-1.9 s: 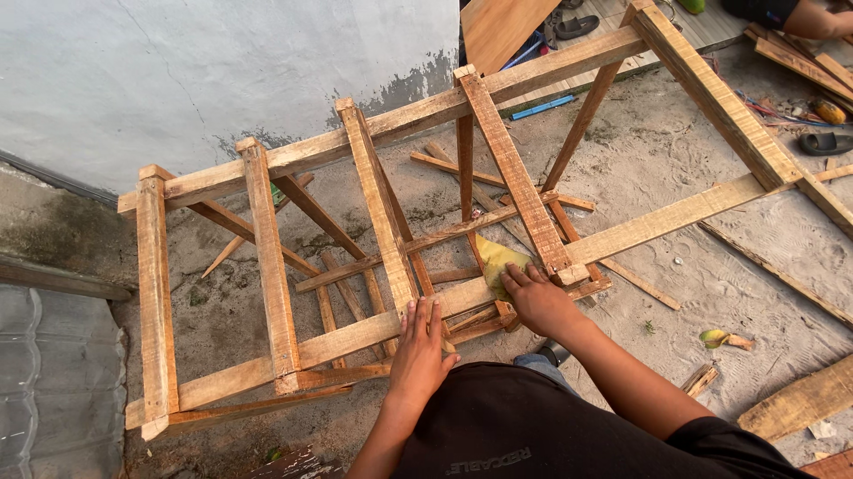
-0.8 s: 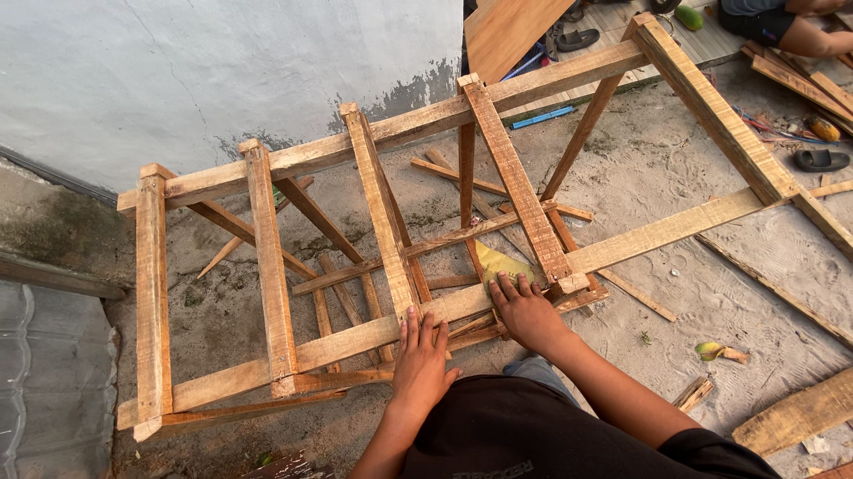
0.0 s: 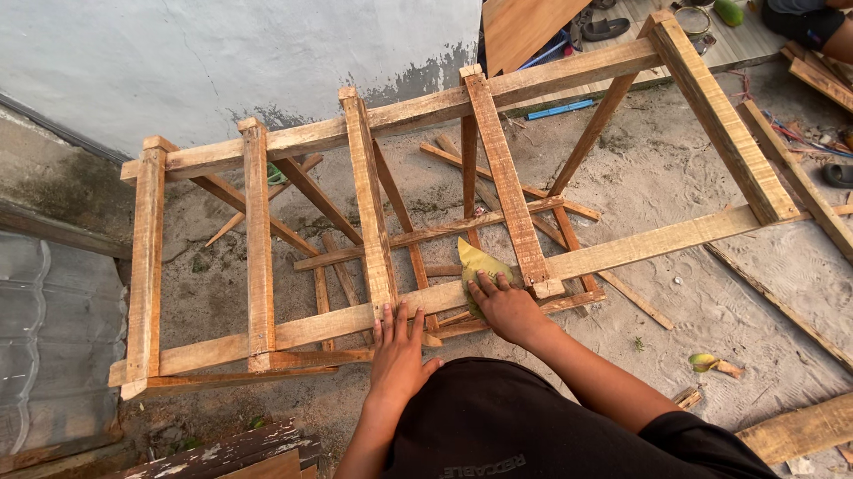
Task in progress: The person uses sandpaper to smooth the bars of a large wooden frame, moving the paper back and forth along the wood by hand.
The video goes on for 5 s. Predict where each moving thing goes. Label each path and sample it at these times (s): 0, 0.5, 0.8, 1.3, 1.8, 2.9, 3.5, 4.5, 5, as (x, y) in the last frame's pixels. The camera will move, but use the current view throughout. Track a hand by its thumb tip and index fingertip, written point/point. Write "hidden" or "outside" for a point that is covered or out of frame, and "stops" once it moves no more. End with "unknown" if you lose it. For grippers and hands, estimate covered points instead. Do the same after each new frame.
yellow-backed sandpaper sheet: (484, 269) (483, 269) (483, 269) (483, 269) (467, 275) (447, 285) (460, 264) (438, 282) (436, 282)
left hand: (440, 363)/(417, 307) (446, 366)/(420, 308) (450, 366)/(420, 310) (451, 363)/(421, 309) (448, 365)/(423, 310) (410, 345)/(403, 309) (404, 340)/(393, 306) (417, 348)/(390, 307) (433, 358)/(394, 310)
right hand: (485, 318)/(474, 280) (484, 352)/(470, 280) (495, 311)/(470, 280) (485, 307)/(472, 274) (477, 310)/(463, 285) (461, 314)/(451, 290) (461, 305)/(447, 279) (456, 320)/(429, 304) (460, 307)/(438, 290)

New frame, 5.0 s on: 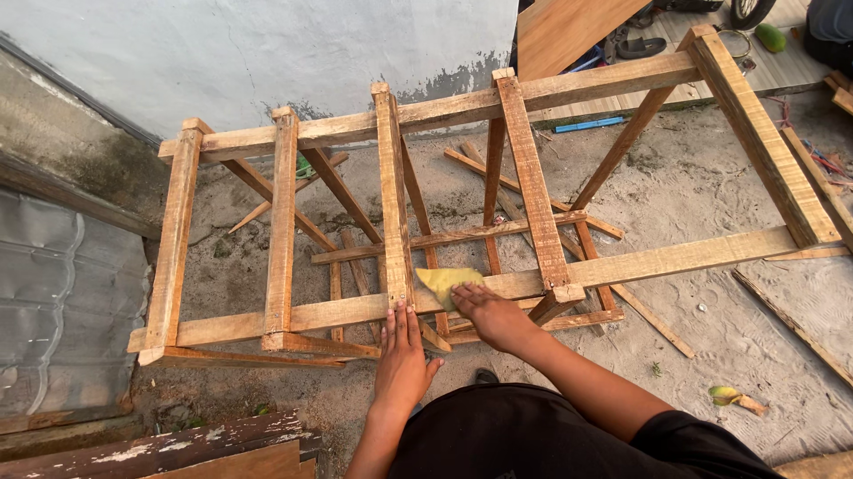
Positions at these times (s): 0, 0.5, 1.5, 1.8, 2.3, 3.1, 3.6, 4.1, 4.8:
yellow-backed sandpaper sheet: (450, 283) (475, 274) (471, 284) (502, 269) (467, 283) (455, 281) (468, 289) (509, 274) (508, 264)
right hand: (472, 311)/(452, 292) (490, 309)/(474, 282) (493, 322)/(465, 297) (507, 308)/(489, 280) (485, 322)/(460, 298) (477, 314)/(450, 296) (499, 317)/(474, 294) (514, 322)/(513, 285) (512, 301)/(501, 271)

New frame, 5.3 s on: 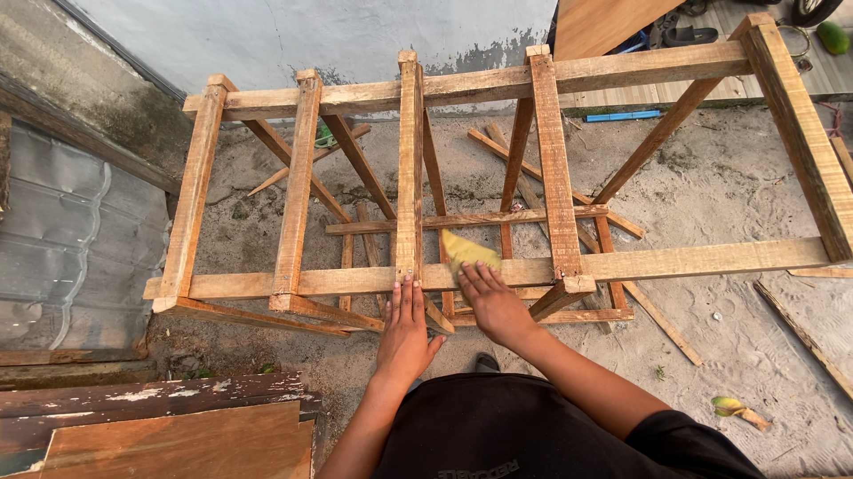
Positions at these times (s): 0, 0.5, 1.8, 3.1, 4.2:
yellow-backed sandpaper sheet: (471, 255) (428, 276) (405, 277) (420, 266) (387, 272)
left hand: (445, 338)/(413, 283) (444, 337)/(419, 292) (372, 320)/(366, 292) (347, 327)/(353, 294) (349, 330)/(358, 303)
right hand: (483, 293)/(465, 267) (450, 312)/(424, 286) (409, 312)/(400, 287) (411, 305)/(407, 276) (388, 322)/(375, 289)

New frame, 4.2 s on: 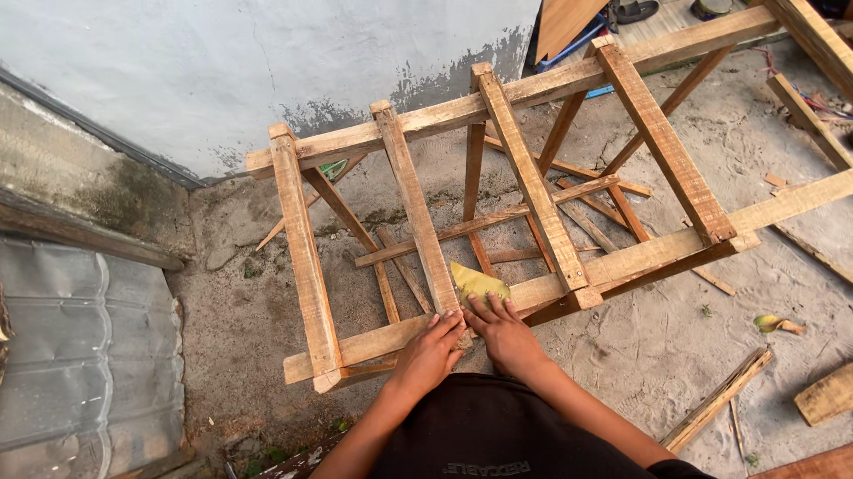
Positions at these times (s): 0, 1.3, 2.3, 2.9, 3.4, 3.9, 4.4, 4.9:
yellow-backed sandpaper sheet: (478, 286) (474, 292) (499, 280) (500, 274) (502, 277) (484, 295) (493, 287) (480, 297)
right hand: (496, 334)/(471, 305) (507, 331)/(478, 304) (518, 318)/(499, 292) (490, 309)/(496, 281) (491, 333)/(496, 278) (495, 321)/(475, 291) (508, 318)/(494, 283) (508, 313)/(490, 282)

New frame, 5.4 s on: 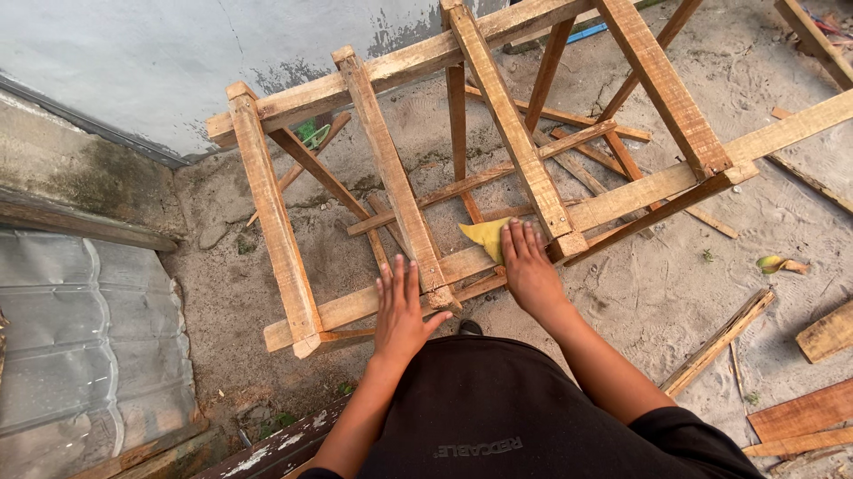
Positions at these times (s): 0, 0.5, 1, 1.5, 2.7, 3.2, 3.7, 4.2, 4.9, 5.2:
yellow-backed sandpaper sheet: (490, 236) (471, 256) (484, 244) (471, 259) (461, 263) (481, 247) (464, 254) (471, 255) (483, 249) (515, 226)
left hand: (451, 316)/(414, 264) (437, 330)/(402, 274) stops
right hand: (519, 257)/(503, 224) (504, 268)/(481, 237) (509, 267)/(494, 233) (508, 272)/(473, 245) (493, 281)/(461, 256) (515, 270)/(481, 238) (510, 272)/(460, 250) (502, 273)/(456, 255) (489, 282)/(458, 261) (515, 262)/(488, 230)

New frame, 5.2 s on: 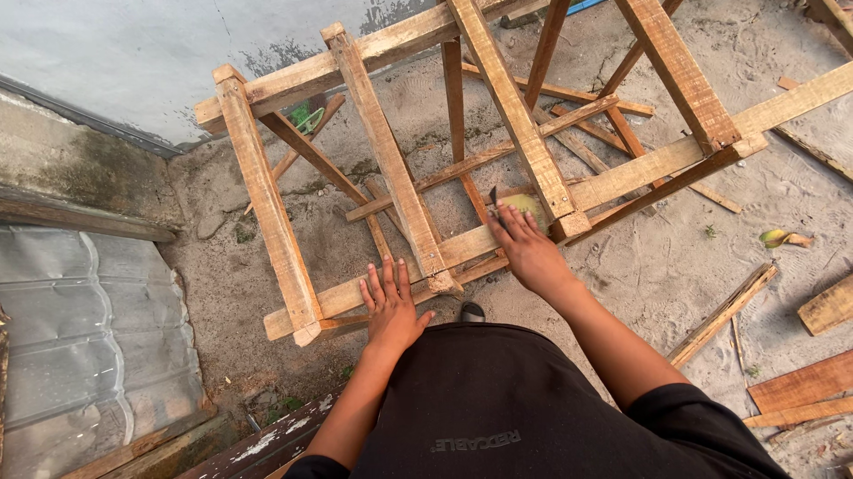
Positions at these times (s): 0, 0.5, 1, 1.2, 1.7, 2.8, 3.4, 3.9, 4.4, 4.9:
yellow-backed sandpaper sheet: (516, 208) (520, 202) (494, 225) (493, 222) (459, 243) (459, 233) (435, 200) (422, 181) (417, 186) (415, 189)
left hand: (435, 312)/(398, 259) (434, 311)/(397, 259) (436, 312)/(400, 259) (435, 312)/(400, 258) (436, 311)/(402, 258) (439, 311)/(403, 257) (451, 307)/(416, 255) (471, 297)/(431, 252) (480, 304)/(433, 261) (484, 286)/(428, 256)
right hand: (516, 244)/(488, 212) (520, 254)/(498, 212) (512, 254)/(475, 229) (508, 253)/(471, 228) (486, 280)/(460, 236) (464, 259)/(448, 236) (449, 229)/(431, 202) (436, 217)/(423, 189) (427, 220)/(415, 185) (416, 208)/(403, 174)

